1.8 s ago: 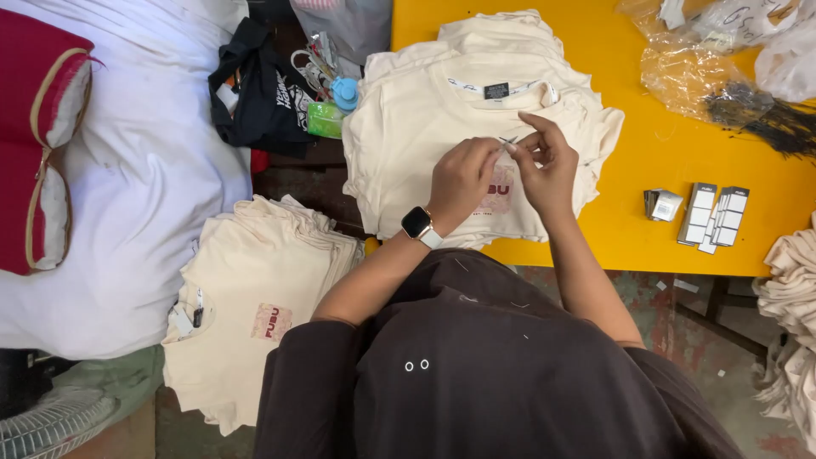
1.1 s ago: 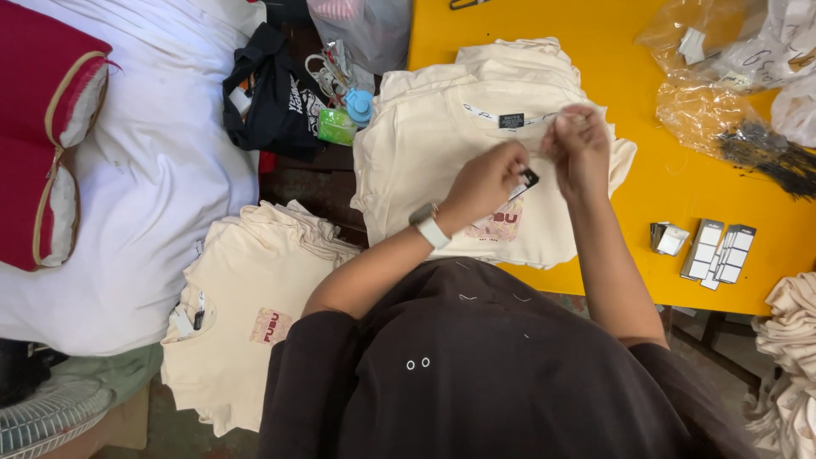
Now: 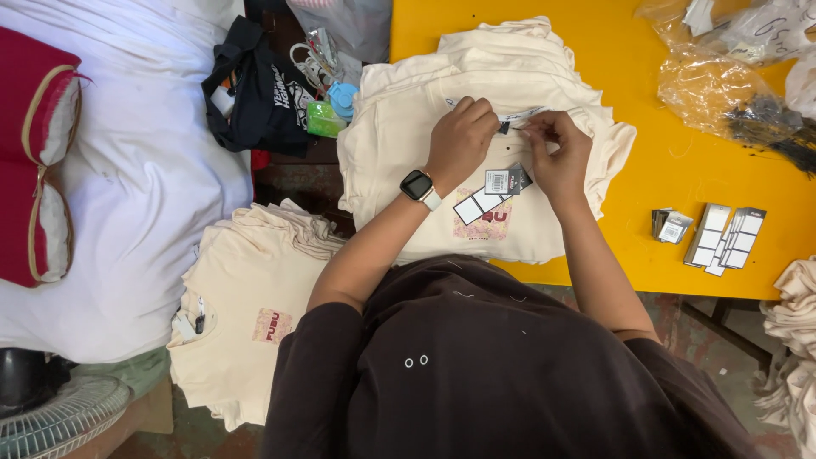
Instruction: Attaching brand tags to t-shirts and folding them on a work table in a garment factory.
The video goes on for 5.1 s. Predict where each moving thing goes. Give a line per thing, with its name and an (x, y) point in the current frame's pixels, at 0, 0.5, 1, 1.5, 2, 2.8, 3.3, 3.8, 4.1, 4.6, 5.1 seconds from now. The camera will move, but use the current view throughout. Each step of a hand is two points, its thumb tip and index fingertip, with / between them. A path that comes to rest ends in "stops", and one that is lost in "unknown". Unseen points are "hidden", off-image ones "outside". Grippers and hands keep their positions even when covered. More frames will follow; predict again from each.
cream FUBU t-shirt: (485, 181) (485, 181) (485, 181) (485, 181) (485, 181) (485, 181) (485, 181) (481, 186) (498, 239) (452, 374) (403, 388)
black and white hang tag set: (493, 193) (493, 193) (498, 181) (509, 164) (498, 190) (493, 177) (168, 300) stops
left hand: (494, 122)/(493, 132) (495, 128)/(494, 130) (493, 133)/(501, 127) (530, 191)/(539, 191) (523, 156)/(529, 156) (471, 128)/(473, 128) (289, 183)/(275, 170) (372, 231)/(365, 232) (323, 291)/(326, 282) (243, 458)/outside outside
right hand: (525, 128)/(532, 120) (514, 135)/(515, 106) (513, 131)/(517, 112) (490, 123)/(484, 120) (485, 106)/(472, 99) (480, 118)/(481, 127) (626, 205)/(617, 225) (606, 215)/(615, 220) (716, 186)/(738, 159) (642, 249)/(664, 234) (544, 264)/(525, 251)

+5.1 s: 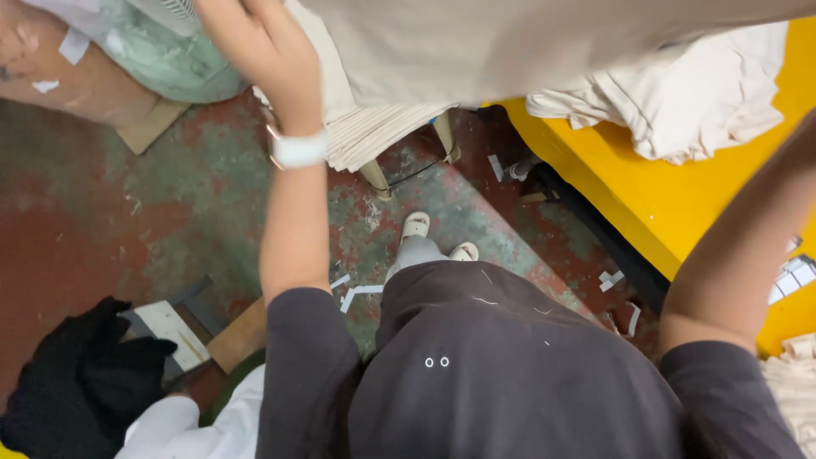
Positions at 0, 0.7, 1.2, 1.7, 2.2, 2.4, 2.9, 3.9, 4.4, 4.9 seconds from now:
cream FUBU t-shirt: (523, 45) (421, 169) (329, 10) (356, 51) stops
black thread snips: hidden hidden hidden hidden hidden hidden hidden hidden outside (499, 46)
left hand: outside (314, 220)/(312, 209) (136, 34)/(149, 21) (307, 152)/(311, 148) (259, 81)/(249, 59) (256, 69)/(268, 64) (262, 67)/(267, 52) (406, 118)/(400, 119) (407, 152)/(400, 159) (497, 89)/(497, 106)
right hand: (656, 110)/(658, 76) (547, 134)/(539, 127) outside (465, 63)/(460, 50) (478, 163)/(474, 161) (514, 184)/(514, 190) (487, 160)/(488, 160) (479, 85)/(473, 91) outside outside

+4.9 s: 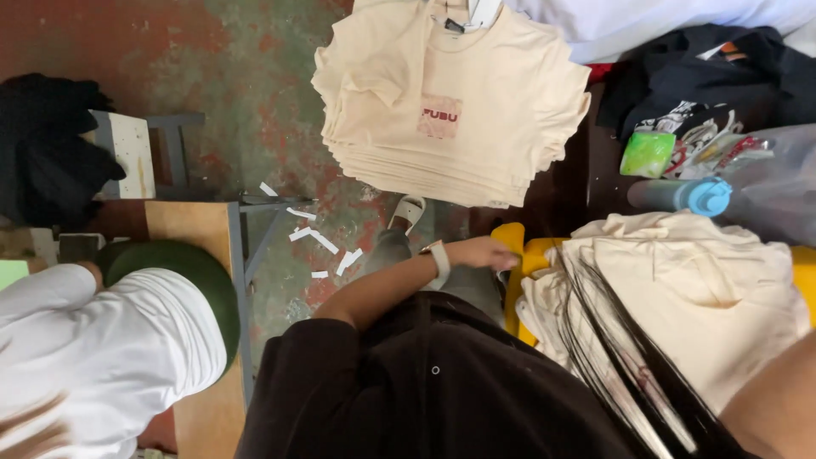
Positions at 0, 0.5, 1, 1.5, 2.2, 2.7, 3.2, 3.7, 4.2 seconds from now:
black thread snips: (574, 207) (404, 128) (425, 111) (437, 122) (437, 121) (439, 128) (416, 128) (417, 114) (426, 124)
left hand: (518, 265)/(510, 269) (402, 127)/(411, 137) (399, 93)/(390, 87) (403, 99)/(394, 92) (404, 97)/(390, 93) (391, 82)/(398, 91) (375, 87)/(379, 94) (390, 96)/(384, 86) (399, 104)/(386, 105)
right hand: (774, 216)/(806, 197) (419, 158)/(418, 141) (420, 113)/(417, 108) (431, 117)/(422, 111) (438, 107)/(437, 107) (423, 117)/(418, 104) (422, 116)/(412, 107) stops

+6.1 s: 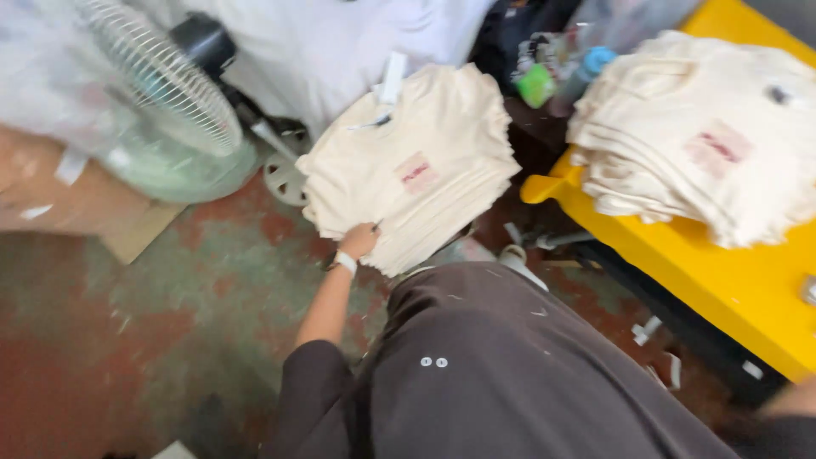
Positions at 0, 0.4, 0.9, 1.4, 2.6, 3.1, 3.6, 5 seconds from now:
black thread snips: (374, 228) (471, 163) (707, 27) (712, 43) stops
left hand: (384, 225)/(377, 226) (479, 171)/(471, 157) (706, 33)/(708, 23) (718, 40)/(714, 31) (684, 112)/(686, 75) (573, 146)/(616, 124) (654, 213)/(641, 209) outside
right hand: outside/(753, 112) (578, 256)/(568, 252) (697, 239)/(689, 245) (726, 211)/(697, 213) (739, 127)/(758, 109) outside/(763, 171) (695, 236)/(691, 241) outside

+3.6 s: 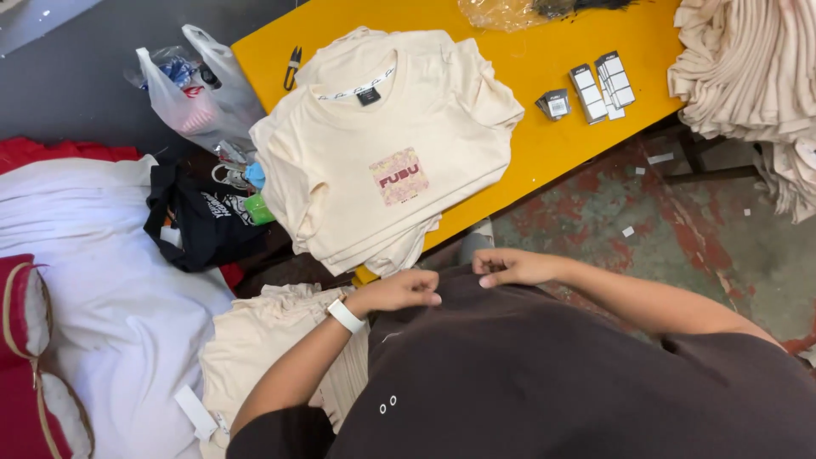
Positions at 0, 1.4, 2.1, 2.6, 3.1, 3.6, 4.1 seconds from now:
black and white hang tag set: hidden (581, 127) (795, 91) (712, 132) (672, 179) (601, 137) (601, 81)
left hand: (439, 293)/(430, 292) (601, 116)/(595, 119) outside (795, 104)/(765, 114) (727, 160)/(700, 151) (630, 120)/(622, 119) (623, 49)/(608, 33)
right hand: (475, 276)/(479, 275) (641, 118)/(645, 90) outside outside (593, 79)/(587, 49) (606, 53)/(608, 45) outside

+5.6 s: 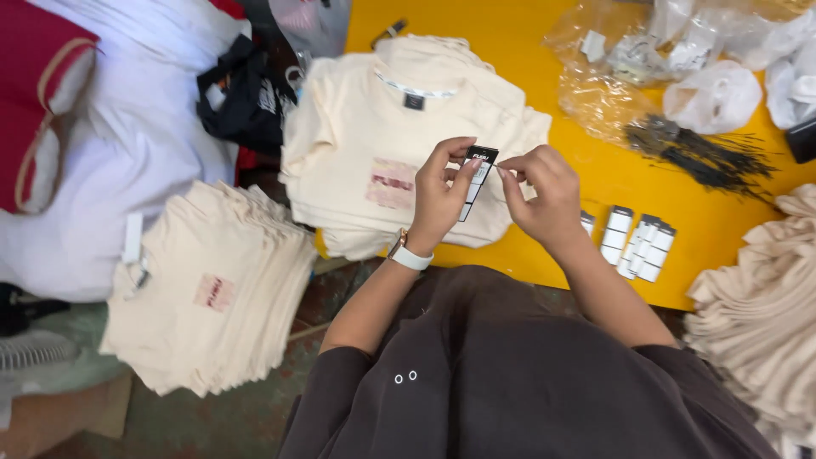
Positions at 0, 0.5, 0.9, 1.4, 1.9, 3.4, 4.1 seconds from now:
black and white hang tag set: (474, 179) (399, 148) (390, 162) (405, 175) (405, 175) (409, 146) (405, 148)
left hand: (475, 159)/(472, 137) (381, 144)/(383, 130) (393, 166)/(398, 171) (405, 122)/(406, 103) (413, 99)/(412, 106) (400, 112)/(400, 110) (395, 111)/(398, 111)
right hand: (506, 165)/(501, 163) (396, 140)/(395, 141) (412, 167)/(407, 157) (444, 106)/(446, 102) (433, 110)/(437, 92) (396, 87)/(390, 82) (391, 96)/(389, 99)

